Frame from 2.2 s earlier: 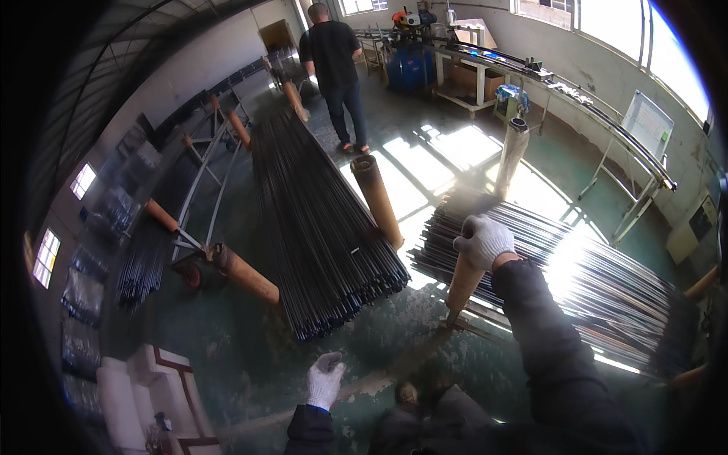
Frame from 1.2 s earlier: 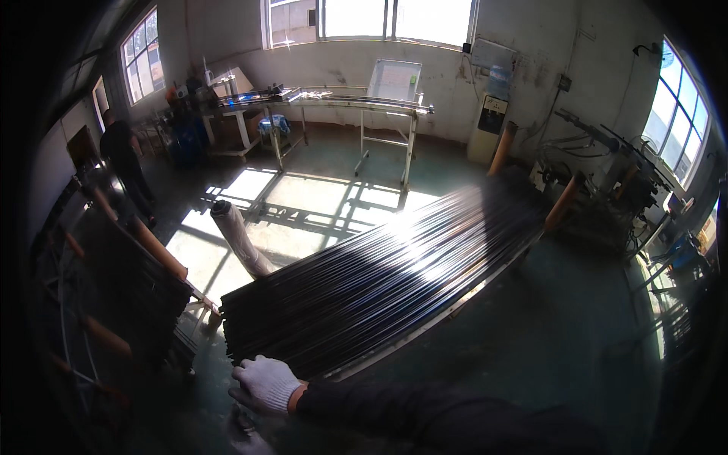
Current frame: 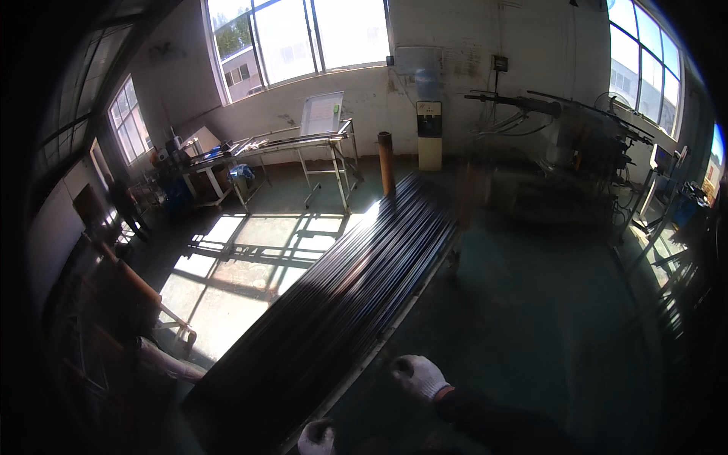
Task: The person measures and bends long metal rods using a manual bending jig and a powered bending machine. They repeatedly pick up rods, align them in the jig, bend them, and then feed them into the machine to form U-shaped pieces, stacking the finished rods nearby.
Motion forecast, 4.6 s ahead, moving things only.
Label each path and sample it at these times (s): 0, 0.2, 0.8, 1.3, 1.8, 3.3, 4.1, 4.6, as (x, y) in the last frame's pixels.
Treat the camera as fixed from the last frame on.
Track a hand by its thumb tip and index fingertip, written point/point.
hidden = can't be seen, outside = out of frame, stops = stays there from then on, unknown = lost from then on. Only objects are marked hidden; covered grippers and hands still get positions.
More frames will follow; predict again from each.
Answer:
wheeled cart loaded with straight black rods: (347, 301) (347, 301) (347, 301) (450, 184) (460, 189) (441, 216) (441, 249) (453, 262)
left hand: (325, 429)/(322, 422) (401, 381)/(398, 375) (476, 288)/(472, 290) (496, 272)/(493, 274) (522, 270)/(518, 271) (541, 277)/(537, 281) (551, 265)/(549, 268) (583, 319)/(582, 321)
right hand: (396, 373)/(398, 362) (460, 315)/(462, 304) (515, 198)/(515, 189) (484, 171)/(477, 167) (481, 169)/(477, 169) (467, 181)/(463, 179) (466, 202)/(460, 203) (487, 190)/(483, 192)

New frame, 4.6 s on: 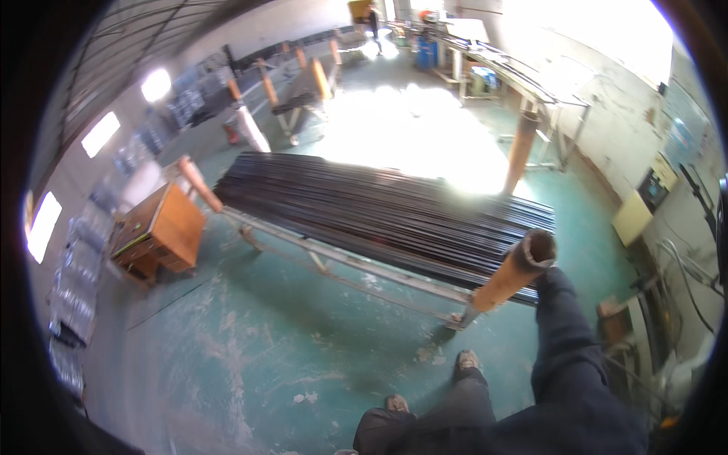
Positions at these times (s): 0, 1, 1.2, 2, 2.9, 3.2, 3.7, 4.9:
wheeled cart loaded with straight black rods: (370, 222) (394, 240) (395, 239) (375, 262) stops
left hand: (355, 451)/(355, 451) (515, 314)/(515, 317) (517, 348)/(514, 348) (487, 347)/(475, 335) (465, 342)/(450, 327) (470, 340)/(451, 323) (531, 372)/(531, 358) (681, 295)/(687, 301)
right hand: (534, 244)/(530, 241) (458, 304)/(451, 307) (470, 324)/(463, 322) (455, 329)/(458, 331) (518, 304)/(518, 308) (518, 312)/(523, 308) (550, 331)/(561, 329) unknown

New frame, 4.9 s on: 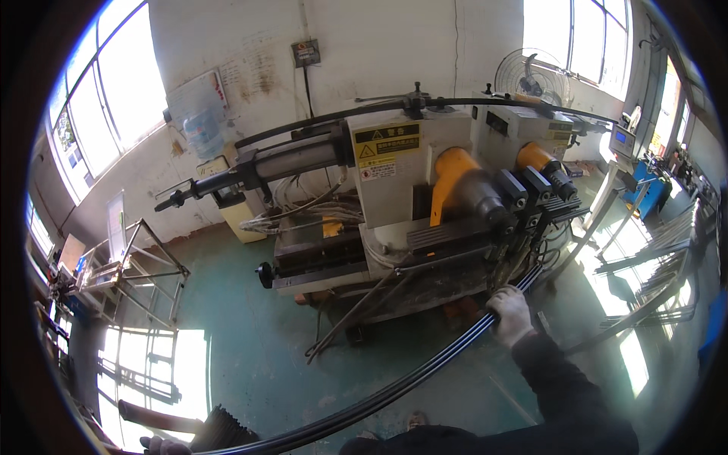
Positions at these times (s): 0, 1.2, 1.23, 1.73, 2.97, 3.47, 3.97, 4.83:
bundle of black metal rods: (404, 387) (496, 240) (500, 240) (503, 236) (514, 230) (522, 235) (442, 169) (400, 153)
left hand: (152, 449)/(153, 448) (299, 279)/(292, 270) (306, 280)/(299, 271) (351, 260)/(363, 258) (324, 262)/(331, 261) (366, 256)/(375, 253) (221, 293)/(230, 288) (182, 289)/(195, 287)
right hand: (487, 317)/(490, 309) (552, 212)/(544, 206) (552, 212)/(545, 206) (540, 213)/(535, 211) (533, 219)/(527, 218) (535, 255)/(533, 258) (496, 337)/(499, 340) (485, 341)/(483, 347)

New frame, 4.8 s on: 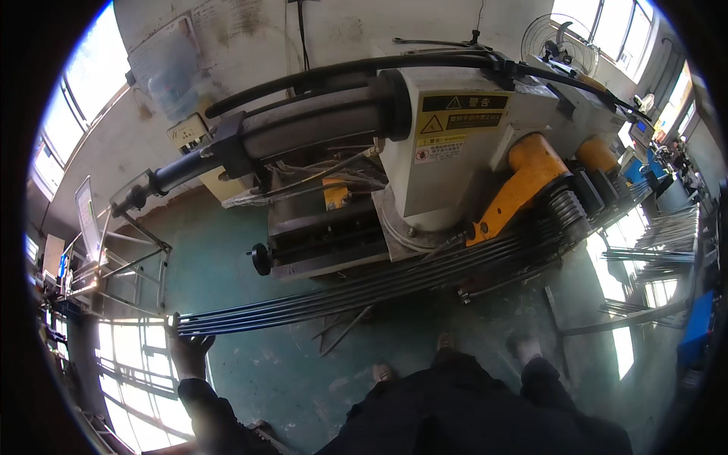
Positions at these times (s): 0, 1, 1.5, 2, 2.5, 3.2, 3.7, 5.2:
bundle of black metal rods: (594, 222) (574, 221) (572, 211) (572, 211) (573, 215) (621, 201) (606, 204) (601, 207)
left hand: (162, 329)/(177, 315) (373, 323)/(378, 316) (368, 332)/(371, 326) (328, 305)/(326, 293) (327, 171)/(318, 151) (622, 57)/(598, 39) (627, 67)/(614, 49) (636, 45)/(614, 22)
right hand: (512, 337)/(509, 343) (529, 302)/(527, 305) (538, 353)/(541, 359) (614, 242)/(613, 244) (623, 169)/(632, 159) (673, 99)/(689, 99) (666, 89)/(659, 91) (667, 82)/(660, 84)

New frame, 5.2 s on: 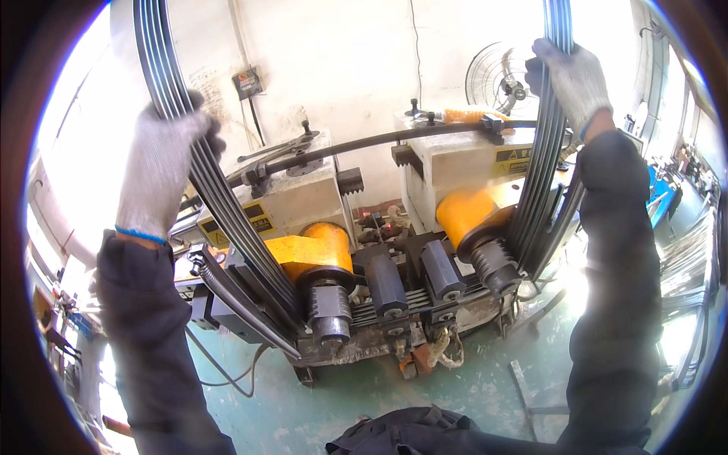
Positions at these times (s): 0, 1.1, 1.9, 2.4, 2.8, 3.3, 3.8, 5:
bundle of black metal rods: (415, 303) (426, 305) outside outside hidden hidden hidden hidden
left hand: (213, 112)/(210, 106) (226, 134)/(219, 129) (151, 397)/(141, 386) unknown
right hand: (539, 44)/(540, 60) (552, 64)/(557, 86) unknown

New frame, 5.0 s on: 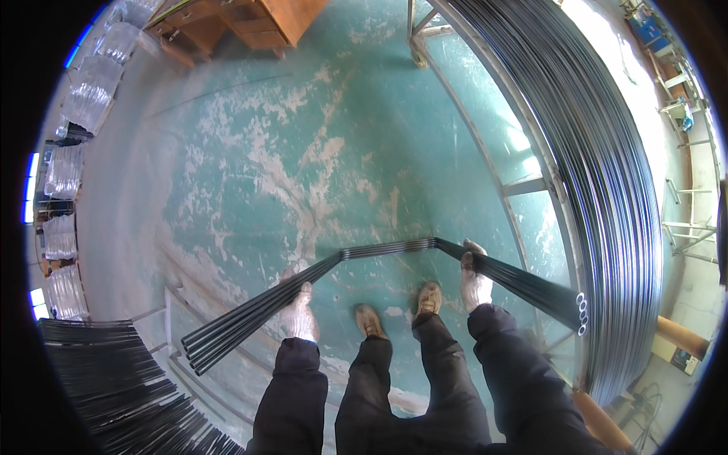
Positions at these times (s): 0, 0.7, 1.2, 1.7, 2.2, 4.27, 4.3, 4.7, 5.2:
bundle of black metal rods: (389, 247) (377, 289) (373, 324) (344, 341) (362, 347) (349, 330) (351, 327) (359, 316) (347, 326)
left hand: (308, 287)/(291, 273) (238, 335)/(234, 323) (244, 337)/(243, 329) (252, 337)/(250, 332) (245, 334)/(242, 324) (265, 357)/(257, 351) stops
right hand: (466, 253)/(468, 244) (508, 314)/(516, 290) (524, 327)/(533, 307) (532, 339)/(546, 315) (537, 350)/(549, 325) (248, 378)/(241, 361) (249, 380)/(240, 363) (256, 401)/(243, 382) (557, 277)/(560, 273)

